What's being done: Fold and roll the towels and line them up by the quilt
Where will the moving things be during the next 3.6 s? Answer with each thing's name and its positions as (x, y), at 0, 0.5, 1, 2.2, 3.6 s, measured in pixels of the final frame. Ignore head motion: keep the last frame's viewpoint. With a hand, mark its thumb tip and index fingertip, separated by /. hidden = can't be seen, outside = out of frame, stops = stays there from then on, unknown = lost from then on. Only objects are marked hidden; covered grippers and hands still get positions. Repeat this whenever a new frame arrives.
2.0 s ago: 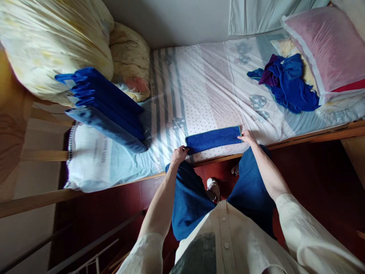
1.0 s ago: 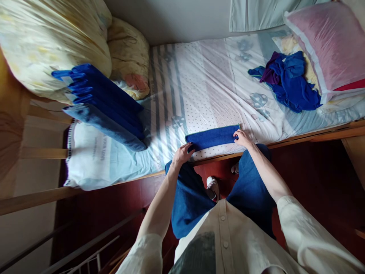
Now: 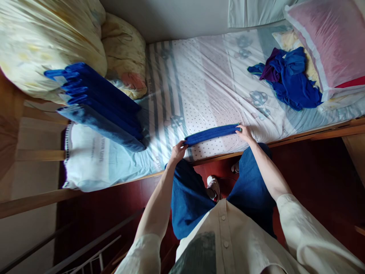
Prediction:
blue towel with green trim: (212, 133) (211, 137) stops
left hand: (186, 145)/(187, 142) (183, 144)/(184, 142) (184, 146)/(185, 144) (184, 145)/(183, 141) (192, 139)/(192, 139)
right hand: (236, 131)/(234, 127) (236, 130)/(236, 131) (237, 135)/(239, 136) (238, 134)/(238, 131) (196, 144)/(193, 136)

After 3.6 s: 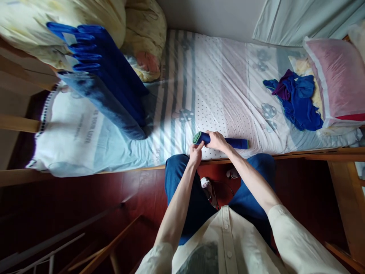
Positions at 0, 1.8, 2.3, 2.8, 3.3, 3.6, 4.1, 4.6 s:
blue towel with green trim: (221, 142) (108, 112) (112, 112) (112, 110) (117, 111) (117, 109) (112, 107) (121, 106)
left hand: (204, 139)/(202, 139) (138, 136)/(132, 133) (137, 135)/(127, 135) (137, 139)/(122, 131) (142, 140)/(125, 135) (144, 136)/(126, 132) (143, 133)/(122, 127) (142, 130)/(119, 123)

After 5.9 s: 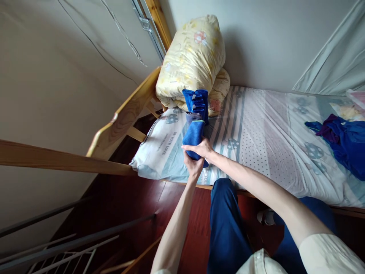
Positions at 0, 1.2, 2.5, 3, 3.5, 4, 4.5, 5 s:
blue towel with green trim: (194, 141) (234, 132) (207, 98) (206, 100) (224, 117) stops
plain royal blue towel: (350, 155) (350, 155) (350, 155) (350, 155) (350, 155) (350, 155) (350, 155) (363, 156)
left hand: (202, 152)/(192, 147) (247, 159)/(239, 156) unknown

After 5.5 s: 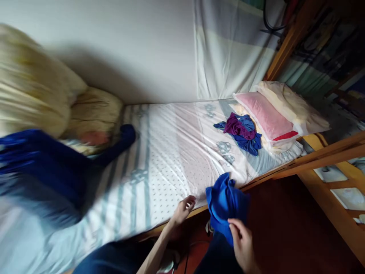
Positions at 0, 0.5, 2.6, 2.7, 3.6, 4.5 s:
plain royal blue towel: (227, 205) (190, 270) outside (124, 267) (162, 208) (173, 157)
left hand: (195, 204)/(195, 205) outside unknown
right hand: (232, 225)/(225, 224) outside (249, 229)/(242, 229) (251, 222)/(246, 221) (257, 176)/(253, 175) (235, 155)/(232, 154)

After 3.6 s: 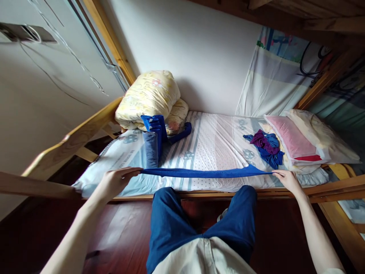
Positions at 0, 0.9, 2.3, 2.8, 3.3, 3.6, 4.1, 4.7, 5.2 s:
plain royal blue towel: (206, 174) (215, 147) (207, 169) (207, 170) (208, 169) (209, 169) (213, 168) stops
left hand: (136, 171)/(141, 171) (168, 149)/(172, 149) (197, 177)/(198, 170) (197, 176)/(198, 169) (198, 175)/(198, 168) (197, 175)/(198, 169) (214, 172)/(215, 166) (170, 172)/(173, 168) (221, 174)/(222, 167)
right hand: (273, 172)/(270, 172) (258, 157)/(256, 157) (202, 174)/(199, 168) (213, 173)/(209, 168) (243, 173)/(242, 166) stops

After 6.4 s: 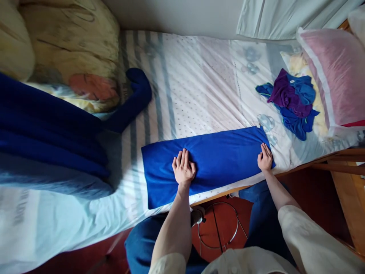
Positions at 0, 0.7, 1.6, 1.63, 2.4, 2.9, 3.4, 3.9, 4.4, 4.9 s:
plain royal blue towel: (211, 161) (202, 164) (205, 162) (204, 162) (215, 159) (215, 159) (215, 159) (216, 157) (216, 159) (217, 160)
left hand: (191, 161)/(188, 149) (192, 162)/(188, 149) (193, 162)/(189, 149) (193, 162)/(188, 149) (198, 205)/(202, 192) (220, 217)/(226, 212) (212, 147)/(214, 141) (214, 133)/(214, 130) (216, 132)/(212, 130) (218, 128)/(214, 125)
right hand: (261, 153)/(260, 144) (226, 144)/(223, 135) (266, 151)/(269, 143) (267, 154)/(271, 146) (228, 198)/(225, 191) (223, 186)/(221, 187) (222, 182)/(220, 184) (222, 181)/(220, 182) (222, 182)/(219, 182) (224, 188)/(221, 188)

